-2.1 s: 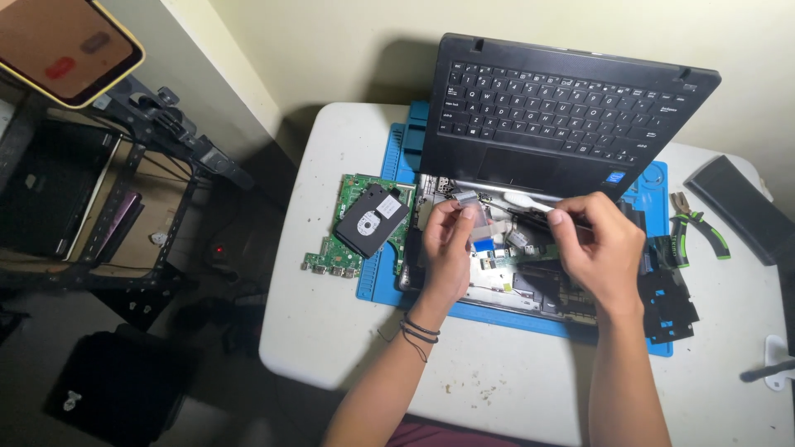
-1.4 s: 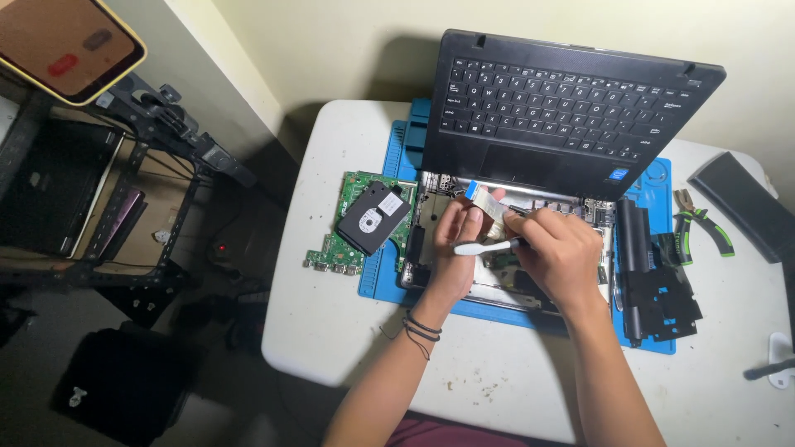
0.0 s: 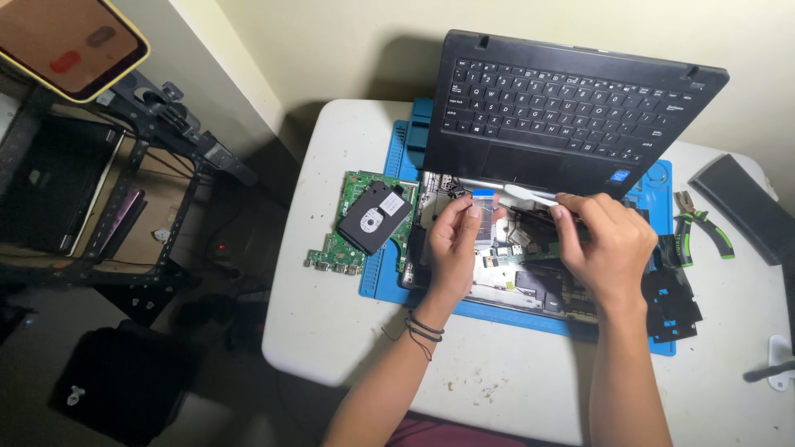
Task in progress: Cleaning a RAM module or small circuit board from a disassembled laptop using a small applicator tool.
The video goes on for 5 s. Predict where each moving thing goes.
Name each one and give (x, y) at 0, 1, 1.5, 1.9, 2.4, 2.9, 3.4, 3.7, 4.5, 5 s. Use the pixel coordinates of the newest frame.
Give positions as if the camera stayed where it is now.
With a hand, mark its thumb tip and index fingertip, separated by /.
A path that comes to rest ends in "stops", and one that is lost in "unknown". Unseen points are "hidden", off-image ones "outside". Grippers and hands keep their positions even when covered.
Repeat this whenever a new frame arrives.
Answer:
white and black toothbrush: (549, 202) (524, 218) (498, 229) (520, 210) (513, 211) (546, 207) (564, 201) (529, 209) (532, 204) (536, 212)
flat ribbon cable with blue tab: (483, 219) (495, 225) (486, 212) (482, 226) (477, 221) (464, 218) (516, 223) (501, 229) (503, 225) (501, 240)
left hand: (475, 210)/(479, 199) (482, 214)/(477, 207) (482, 212)/(491, 202) (476, 210)/(493, 210) (474, 214)/(491, 211) (464, 203)/(465, 199) (511, 242)/(499, 229) (500, 221)/(500, 217) (501, 224)/(493, 223) (504, 227)/(502, 217)
right hand: (563, 202)/(562, 208) (507, 218)/(517, 203) (495, 225)/(492, 211) (533, 215)/(525, 200) (525, 220)/(524, 217) (526, 224)/(533, 210) (542, 210)/(538, 209) (539, 211)/(529, 206) (508, 224)/(521, 208) (508, 220)/(508, 204)

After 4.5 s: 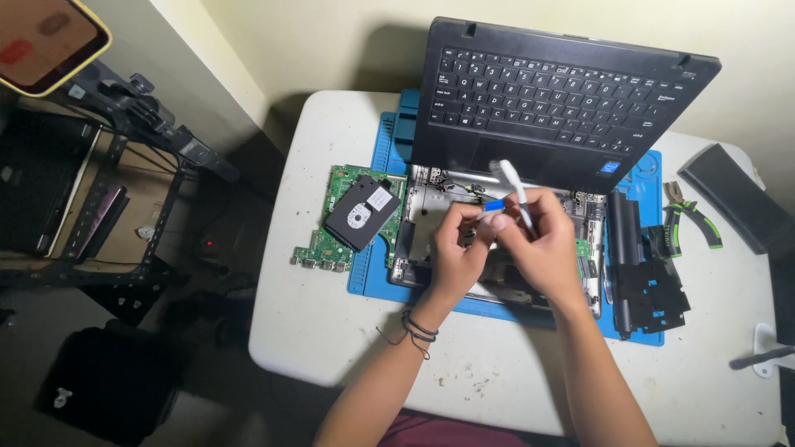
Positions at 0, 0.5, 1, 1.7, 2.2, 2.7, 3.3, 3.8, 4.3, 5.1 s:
white and black toothbrush: (522, 197) (526, 205) (529, 200) (539, 197) (521, 205) (511, 217) (503, 229) (501, 232) (496, 238) (532, 215)
flat ribbon cable with blue tab: (493, 219) (491, 235) (481, 222) (486, 220) (483, 211) (489, 224) (480, 211) (484, 215) (481, 214) (488, 221)
left hand: (491, 218)/(482, 217) (494, 221)/(492, 211) (476, 210)/(477, 207) (482, 209)/(482, 201) (483, 210)/(482, 205) (486, 219)/(487, 219) (482, 215)/(485, 224) (490, 212)/(495, 226) (485, 210)/(492, 225) (490, 222)/(487, 230)
right hand: (498, 218)/(511, 202) (498, 214)/(497, 198) (533, 202)/(533, 205) (538, 203)/(539, 199) (503, 215)/(507, 204) (503, 213)/(506, 209) (495, 226)/(498, 214) (498, 223)/(503, 216) (506, 215)/(506, 213) (512, 213)/(515, 206)

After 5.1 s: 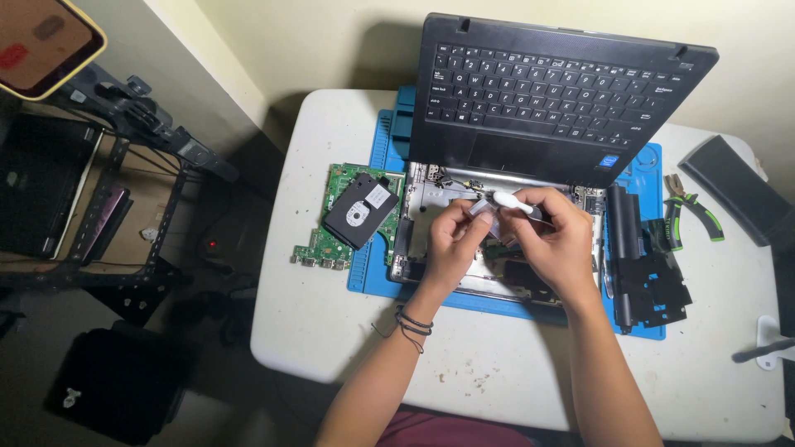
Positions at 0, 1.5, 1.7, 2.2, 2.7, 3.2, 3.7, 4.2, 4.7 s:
white and black toothbrush: (529, 210) (526, 203) (532, 204) (525, 209) (512, 200) (504, 204) (508, 204) (526, 198) (529, 200)
left hand: (488, 217)/(485, 225) (490, 214)/(486, 208) (486, 216)/(491, 213) (491, 218)/(481, 205) (469, 202)/(467, 196) (477, 207)/(474, 197) (476, 206)/(475, 197) (470, 204)/(467, 200) (474, 200)/(464, 196)
right hand: (509, 208)/(512, 201) (505, 207)/(510, 199) (508, 203)/(508, 199) (504, 209)/(502, 202) (523, 199)/(522, 198) (511, 204)/(512, 201) (515, 201)/(513, 200) (537, 194)/(530, 197) (507, 212)/(516, 201)

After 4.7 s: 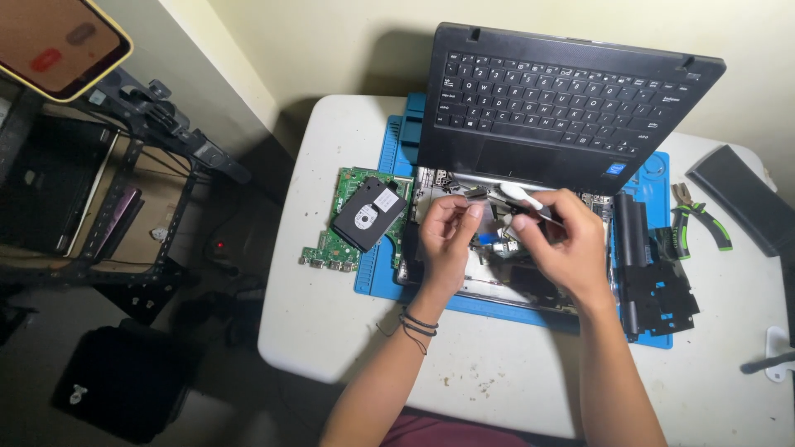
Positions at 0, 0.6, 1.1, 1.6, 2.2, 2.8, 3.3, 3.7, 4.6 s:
white and black toothbrush: (537, 205) (539, 204) (522, 224) (527, 203) (526, 216) (540, 200) (542, 202) (539, 194) (541, 208)
flat ribbon cable with blue tab: (481, 216) (484, 213) (484, 211) (485, 190) (480, 184) (483, 185) (502, 218) (490, 194) (503, 211)
left hand: (482, 205)/(473, 201) (490, 216)/(484, 206) (483, 212)/(481, 193) (459, 207)/(476, 182) (456, 207)/(467, 175) (459, 207)/(472, 179) (505, 229)/(506, 207) (486, 211)/(485, 202) (492, 217)/(490, 211)
right hand: (515, 217)/(524, 206) (516, 214)/(520, 204) (513, 220)/(515, 210) (534, 207)/(539, 205) (530, 218)/(538, 220) (526, 206)/(536, 192) (517, 208)/(521, 207) (551, 195)/(543, 194) (509, 216)/(519, 206)

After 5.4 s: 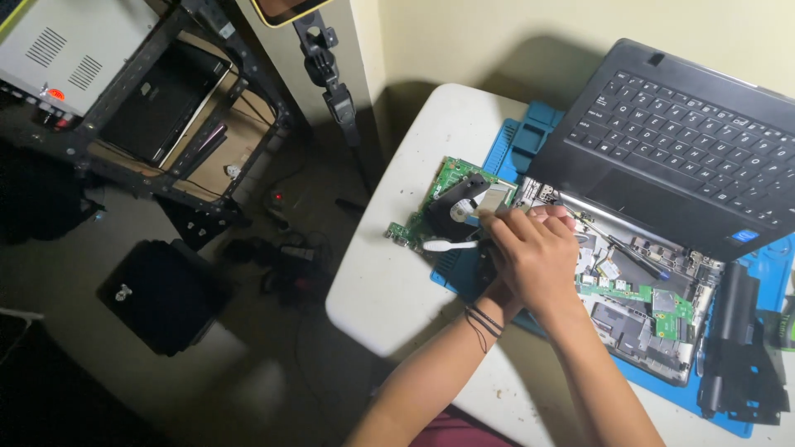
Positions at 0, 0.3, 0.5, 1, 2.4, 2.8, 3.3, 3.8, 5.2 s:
white and black toothbrush: (472, 245) (449, 235) (455, 244) (548, 258) (667, 285) (690, 250) (667, 275) (704, 294) (705, 309)
flat ribbon cable with blue tab: (492, 202) (481, 208) (478, 207) (445, 213) stops
narrow green circuit board with ports: (640, 296) (640, 296) (640, 296) (640, 296) (644, 264) (654, 234) (616, 238) (616, 247) (624, 254)
left hand: (542, 212)/(539, 222) (522, 205)/(514, 219) (554, 210)/(520, 224) (528, 217)/(537, 209) (597, 245)/(595, 223) (632, 292)/(629, 252) (605, 256)/(592, 240) (621, 253)/(616, 235) (617, 262)/(612, 242)
right hand: (499, 226)/(496, 225) (464, 226)/(461, 220) (463, 238)/(462, 228) (541, 263)/(546, 248) (643, 279)/(657, 264) (645, 239)/(667, 239) (637, 272)/(639, 257) (659, 269)/(664, 266) (674, 276)/(678, 275)

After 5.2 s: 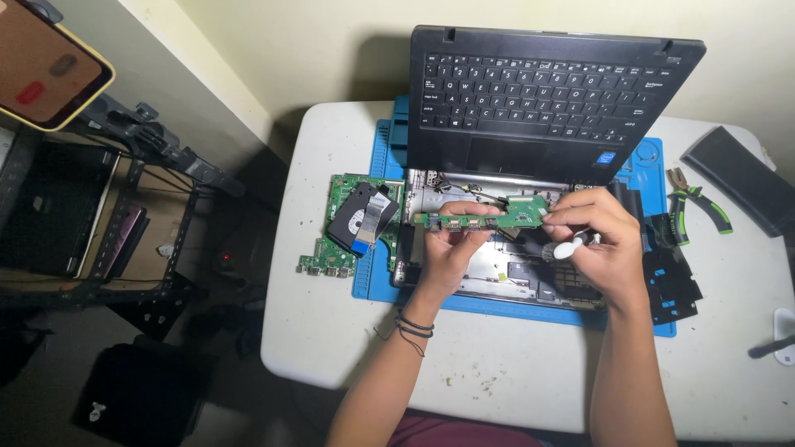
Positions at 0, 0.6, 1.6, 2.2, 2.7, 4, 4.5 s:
white and black toothbrush: (576, 243) (574, 235) (552, 221) (568, 214) (646, 197) (565, 202) (501, 208)
narrow green circuit board with ports: (489, 219) (490, 214) (463, 204) (476, 207) (555, 190) (515, 213) hidden
small wireless card module: (509, 232) hidden hidden hidden (506, 228) (481, 222) (466, 205)
left hand: (491, 226)/(483, 209) (485, 223)/(482, 219) (469, 210)/(463, 187) (478, 215)/(477, 192) (501, 234)/(507, 217) (483, 220)/(473, 218) (468, 207)/(460, 193)
right hand: (544, 221)/(546, 220) (542, 216)/(543, 197) (536, 220)/(530, 207) (533, 213)/(531, 203) (600, 194)/(593, 194) (555, 211)/(554, 203) (517, 211)/(500, 201)

